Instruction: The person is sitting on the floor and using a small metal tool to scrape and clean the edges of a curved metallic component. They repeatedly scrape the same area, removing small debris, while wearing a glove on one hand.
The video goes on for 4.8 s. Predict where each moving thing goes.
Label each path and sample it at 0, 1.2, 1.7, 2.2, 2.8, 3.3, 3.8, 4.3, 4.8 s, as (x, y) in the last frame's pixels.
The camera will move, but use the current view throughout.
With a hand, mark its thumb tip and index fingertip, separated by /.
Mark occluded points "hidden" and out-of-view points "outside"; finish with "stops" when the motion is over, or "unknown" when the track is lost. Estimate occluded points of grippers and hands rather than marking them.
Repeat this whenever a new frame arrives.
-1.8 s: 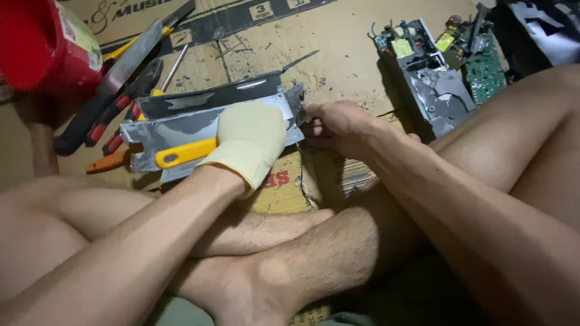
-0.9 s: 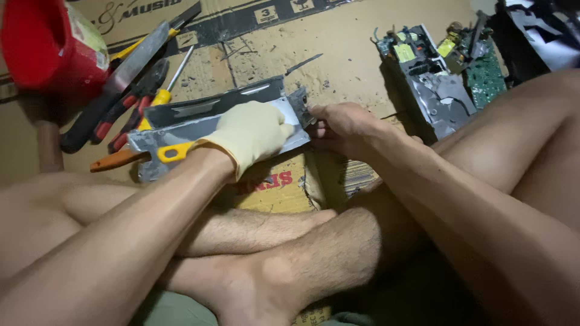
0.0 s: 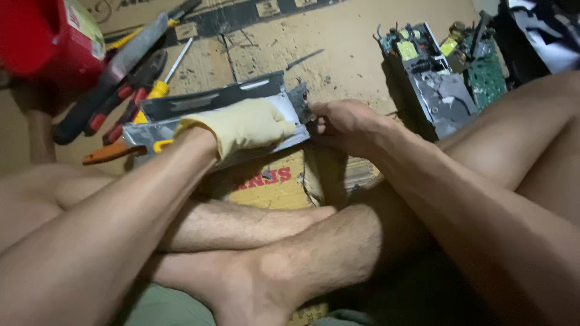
curved grey metal component: (213, 104) (209, 114) (206, 123) (205, 111) (213, 113) (243, 120) (248, 114) (314, 101) (315, 119)
yellow-handled knife: (165, 145) (199, 140) (222, 117) (216, 110) (191, 141) (198, 115) (172, 127) (176, 164) (190, 153)
left hand: (292, 131)/(282, 143) (284, 122)/(276, 133) (285, 116)/(280, 122) (293, 121)/(276, 125) (295, 129)/(286, 132) (214, 103)/(215, 97) (199, 105)/(208, 100) (233, 130)/(247, 117) (216, 131)/(228, 125)
right hand: (315, 106)/(311, 116) (314, 102)/(310, 115) (313, 106)/(309, 115) (314, 103)/(309, 115) (317, 106)/(312, 118) (323, 101)/(320, 114) (249, 126)/(264, 135) (308, 52)/(315, 81) (284, 92)/(321, 110)

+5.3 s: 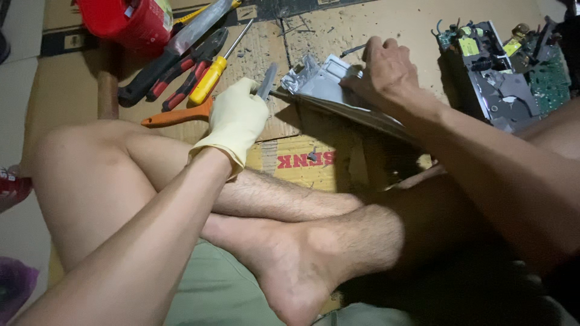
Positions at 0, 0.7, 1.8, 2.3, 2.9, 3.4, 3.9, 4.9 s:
curved grey metal component: (349, 98) (372, 96) (428, 59) (430, 77) (417, 73) (414, 85) (423, 75) (392, 60)
yellow-handled knife: (265, 86) (241, 74) (280, 85) stops
small metal scraping tool: (283, 95) (283, 95) hidden (305, 112) (328, 126) (333, 127) (334, 117) hidden
left hand: (253, 100)/(262, 91) (239, 88)/(242, 78) (303, 100)/(298, 104) (287, 122)/(288, 119) (317, 139)/(322, 125) (310, 154)/(316, 130) (315, 149)/(319, 118) (302, 125)/(321, 110)
right hand: (342, 79)/(370, 55) (346, 64)/(304, 105) (371, 83)/(374, 95) (379, 106)/(396, 119) (371, 116)/(382, 123) (379, 117)/(386, 123) (376, 118)/(382, 123) (369, 104)/(379, 104)

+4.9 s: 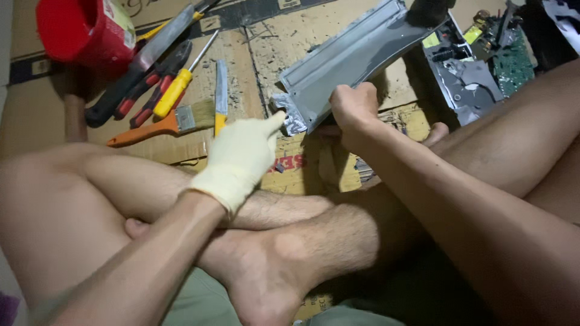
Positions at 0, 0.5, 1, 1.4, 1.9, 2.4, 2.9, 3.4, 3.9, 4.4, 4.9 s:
curved grey metal component: (353, 59) (356, 56) (328, 51) (313, 44) (308, 54) (298, 54) (295, 57) (297, 50) (294, 56) (282, 52) (286, 52)
small metal scraping tool: hidden hidden (263, 108) (257, 121) (255, 131) hidden hidden hidden hidden hidden hidden
left hand: (269, 131)/(288, 115) (271, 129)/(290, 116) (252, 119)/(264, 109) (236, 143)/(256, 126) (240, 141)/(253, 129) (249, 133)/(257, 136) (250, 137)/(254, 143) (253, 123)/(256, 134) (259, 133)/(259, 146) (255, 131)/(257, 144) (254, 127)/(259, 138)
right hand: (336, 105)/(348, 103) (335, 100)/(345, 101) (328, 111)/(353, 81) (320, 104)/(319, 75) (310, 98)/(335, 64) (304, 98)/(323, 67) (305, 92)/(321, 72) (305, 90)/(322, 72) (308, 90)/(319, 75) (306, 83)/(315, 59) (297, 86)/(308, 68)

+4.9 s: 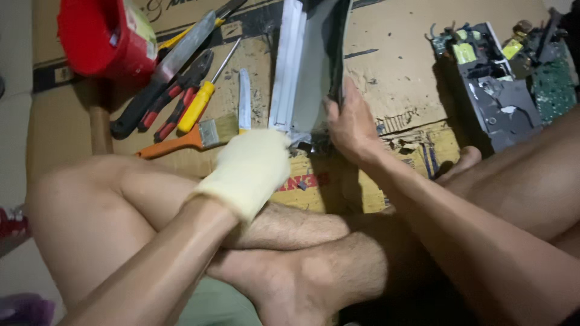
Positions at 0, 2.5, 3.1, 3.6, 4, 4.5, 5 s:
left hand: (278, 150)/(282, 159) (276, 168)/(279, 174) (280, 166)/(281, 172) (281, 167)/(286, 170) (285, 156)/(288, 162) (288, 156)/(291, 159) (283, 159)/(293, 159)
right hand: (321, 103)/(332, 83) (335, 107)/(342, 80) (333, 103)/(342, 77) (330, 103)/(343, 74) (334, 105)/(341, 79) (331, 106)/(334, 86) (334, 102)/(342, 76)

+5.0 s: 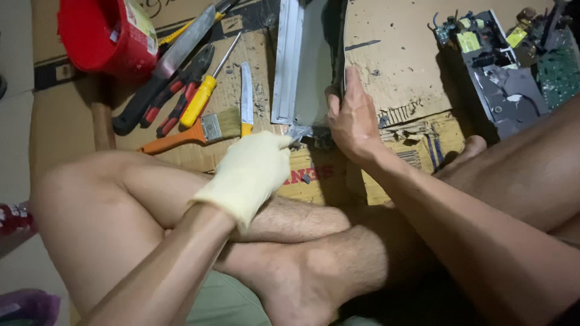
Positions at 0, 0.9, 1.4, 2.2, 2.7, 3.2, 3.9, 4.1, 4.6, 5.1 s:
curved grey metal component: (308, 62) (311, 59) (284, 88) (296, 87) (312, 85) (311, 84) (310, 82) (308, 82) (304, 85) (269, 107)
yellow-handled knife: (246, 118) (246, 118) (246, 118) (246, 118) (246, 118) (221, 88) (200, 80) (195, 77) (192, 83) (187, 109)
small metal scraping tool: (294, 143) (299, 139) (294, 148) (307, 151) (250, 109) (225, 90) (197, 73) (202, 83) (186, 84) (307, 158)
yellow-handled screwdriver: (208, 86) (208, 86) (208, 86) (208, 86) (208, 86) (205, 81) (187, 78) (184, 80) (172, 89) (167, 105)
orange-handled paintbrush: (195, 133) (195, 133) (195, 133) (195, 133) (195, 133) (220, 150) (210, 133) (206, 128) (198, 115) (192, 126)
left hand: (287, 150)/(297, 151) (292, 147)/(299, 149) (277, 158)/(288, 152) (291, 160)/(304, 150) (260, 132)/(241, 136) (225, 105)/(210, 109) (209, 98)/(170, 76) (211, 90)/(173, 78) (199, 98)/(166, 100) (289, 162)/(299, 155)
right hand: (338, 94)/(346, 67) (335, 95)/(340, 77) (314, 92)/(321, 101) (353, 109)/(355, 109) (362, 111)/(367, 113) (361, 105)/(366, 107) (361, 107)/(364, 106) (355, 105)/(364, 108) (352, 118)/(349, 100) (332, 122)/(336, 111)

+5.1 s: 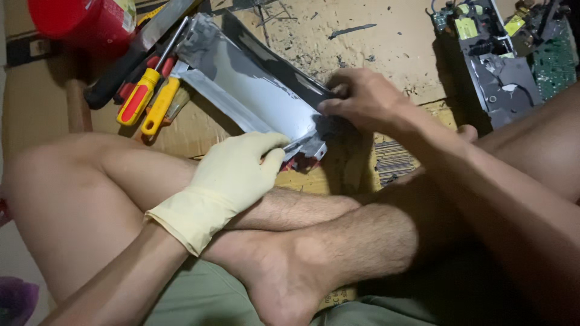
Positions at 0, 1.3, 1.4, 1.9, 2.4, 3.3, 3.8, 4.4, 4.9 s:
small metal scraping tool: (297, 143) (299, 162) (296, 159) (299, 165) (298, 161) (302, 164) (304, 165) (302, 170) (303, 165)
left hand: (278, 147)/(290, 140) (290, 181)/(297, 180) (289, 177)/(296, 179) (291, 173)/(304, 175) (294, 175)/(303, 177) (299, 178)/(307, 179) (298, 180)/(303, 174) (294, 183)/(307, 175) (291, 185)/(301, 170)
right hand: (324, 106)/(328, 95) (312, 147)/(306, 144) (310, 150)/(305, 145) (312, 149)/(314, 144) (313, 149)/(314, 142) (314, 149)/(314, 142) (310, 149)/(314, 142) (314, 156)/(311, 146) (314, 151)/(308, 145)

